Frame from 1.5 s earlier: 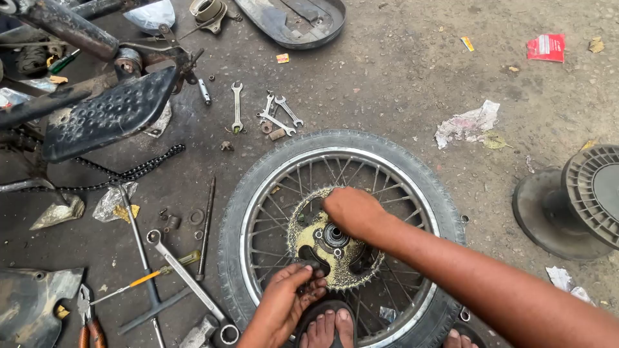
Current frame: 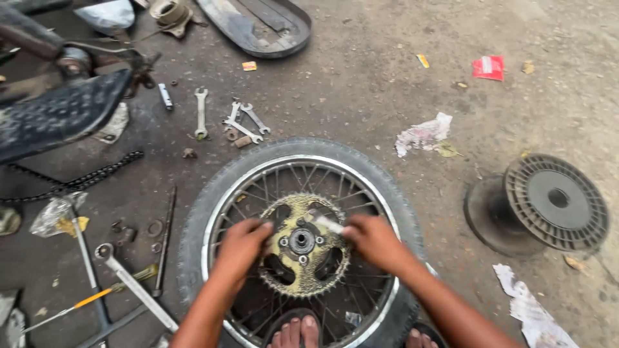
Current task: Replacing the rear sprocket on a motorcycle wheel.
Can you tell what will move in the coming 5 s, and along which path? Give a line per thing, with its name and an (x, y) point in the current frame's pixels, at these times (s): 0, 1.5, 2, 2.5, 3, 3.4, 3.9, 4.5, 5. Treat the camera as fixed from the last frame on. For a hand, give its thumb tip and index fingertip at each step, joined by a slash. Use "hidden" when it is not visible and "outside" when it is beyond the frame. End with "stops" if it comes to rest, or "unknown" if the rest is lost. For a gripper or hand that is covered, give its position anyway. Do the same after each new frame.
long silver ring spanner: (370, 243) (362, 236) (357, 226) (341, 176) (335, 252) (337, 180) (263, 182) (269, 249) (474, 255)
left hand: (271, 226)/(274, 231) (306, 215)/(289, 210) (305, 208)/(292, 209) (307, 217)/(292, 214) (304, 211)/(295, 208) (306, 215)/(293, 211) (299, 217)/(286, 214) (278, 318)/(271, 317) (311, 213)/(300, 205)
right hand: (350, 229)/(350, 232) (349, 234)/(335, 220) (345, 229)/(339, 215) (337, 177)/(333, 180) (340, 263)/(332, 241) (333, 187)/(328, 187) (241, 198)/(242, 173) (279, 272)/(272, 272) (453, 235)/(458, 230)

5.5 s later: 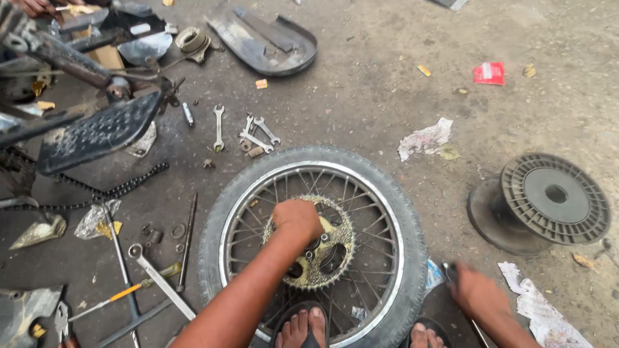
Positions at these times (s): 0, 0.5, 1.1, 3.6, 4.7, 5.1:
long silver ring spanner: (469, 309) (462, 307) (454, 303) stops
right hand: (450, 290)/(456, 274) (410, 276)/(438, 250) (411, 275)/(438, 251) (308, 223)/(304, 219) (309, 221)/(301, 219) (240, 274)/(227, 289)

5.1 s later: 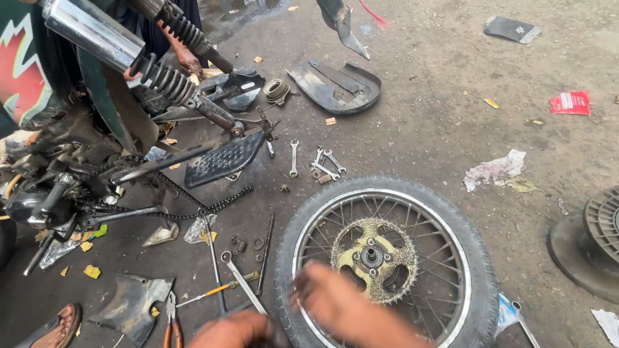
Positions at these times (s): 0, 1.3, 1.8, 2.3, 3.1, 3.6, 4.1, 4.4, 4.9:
handful of small dark nuts: (298, 293) (255, 295) hidden hidden (254, 306) stops
left hand: outside/(273, 341) (296, 340)/(285, 332) unknown
right hand: (312, 267)/(300, 279) (261, 300)/(259, 299) (296, 290)/(290, 285) (418, 229)/(416, 226) (403, 241)/(401, 233) (386, 272)/(386, 255) (389, 270)/(389, 258) stops

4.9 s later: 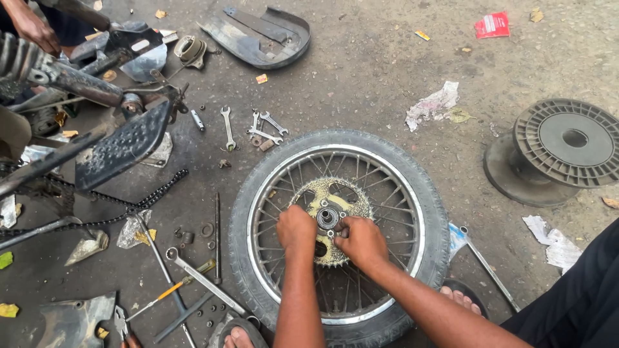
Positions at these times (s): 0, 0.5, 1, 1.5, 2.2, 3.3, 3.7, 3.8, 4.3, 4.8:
handful of metal lock washers: hidden hidden hidden (306, 212) (322, 216) (287, 174) (331, 194) (332, 193) (297, 220) (226, 254)
left hand: (305, 219)/(301, 216) (302, 215)/(301, 215) (306, 215)/(303, 212) (294, 196)/(303, 199) (321, 202)/(314, 197) (295, 171)/(294, 166) (305, 189)/(313, 190) (307, 195)/(319, 198) (270, 210)/(297, 200) (204, 252)/(223, 243)
right hand: (336, 241)/(339, 230) (336, 238)/(336, 232) (342, 221)/(342, 215) (350, 220)/(348, 208) (333, 228)/(333, 225) (316, 197)/(301, 202) (345, 181)/(328, 188) (347, 180)/(330, 187) (304, 201)/(295, 196) (290, 216)/(282, 211)

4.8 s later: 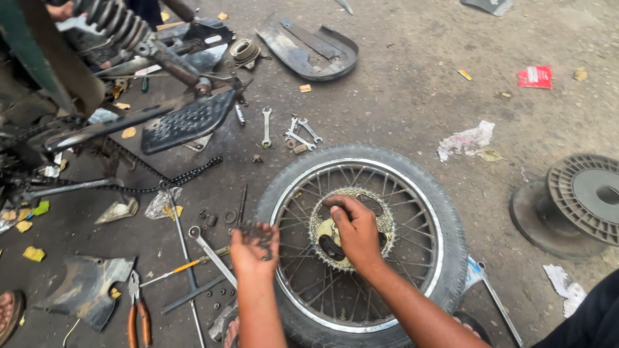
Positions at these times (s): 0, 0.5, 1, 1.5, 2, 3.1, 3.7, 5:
worn, greasy sprocket: (352, 229) (352, 229) (352, 229) (352, 229) (352, 229) (353, 222) (353, 219) (441, 142)
handful of metal lock washers: (256, 237) (226, 292) (218, 284) (217, 291) (217, 298) stops
left hand: (235, 232)/(253, 226) (202, 271)/(227, 270) (223, 265)/(215, 262) (238, 282)/(228, 272) (218, 299)/(201, 287) (315, 229)/(318, 227) (314, 227)/(319, 224) (316, 212)/(308, 205)
right hand: (334, 208)/(326, 202) (331, 208)/(325, 204) (340, 209)/(334, 205) (348, 214)/(343, 210) (358, 204)/(352, 198) (389, 207)/(382, 210) (391, 203)/(384, 205) (380, 187)/(377, 188)

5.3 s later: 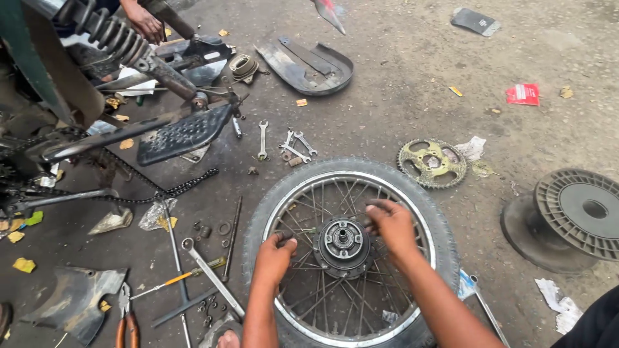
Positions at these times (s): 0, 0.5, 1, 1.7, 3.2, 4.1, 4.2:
shiny new gold sprocket: hidden hidden hidden (243, 153) (243, 153) (257, 152) (256, 156)
left hand: (295, 240)/(292, 236) (328, 249)/(319, 236) (330, 249)/(326, 239) (333, 246)/(328, 241) (263, 221)/(253, 216) (259, 193)/(251, 182) (264, 192)/(246, 176)
right hand: (368, 213)/(369, 199) (364, 241)/(362, 227) (360, 242)/(361, 234) (365, 247)/(364, 236) (418, 236)/(421, 207) (419, 242)/(420, 207) (420, 241)/(422, 208)

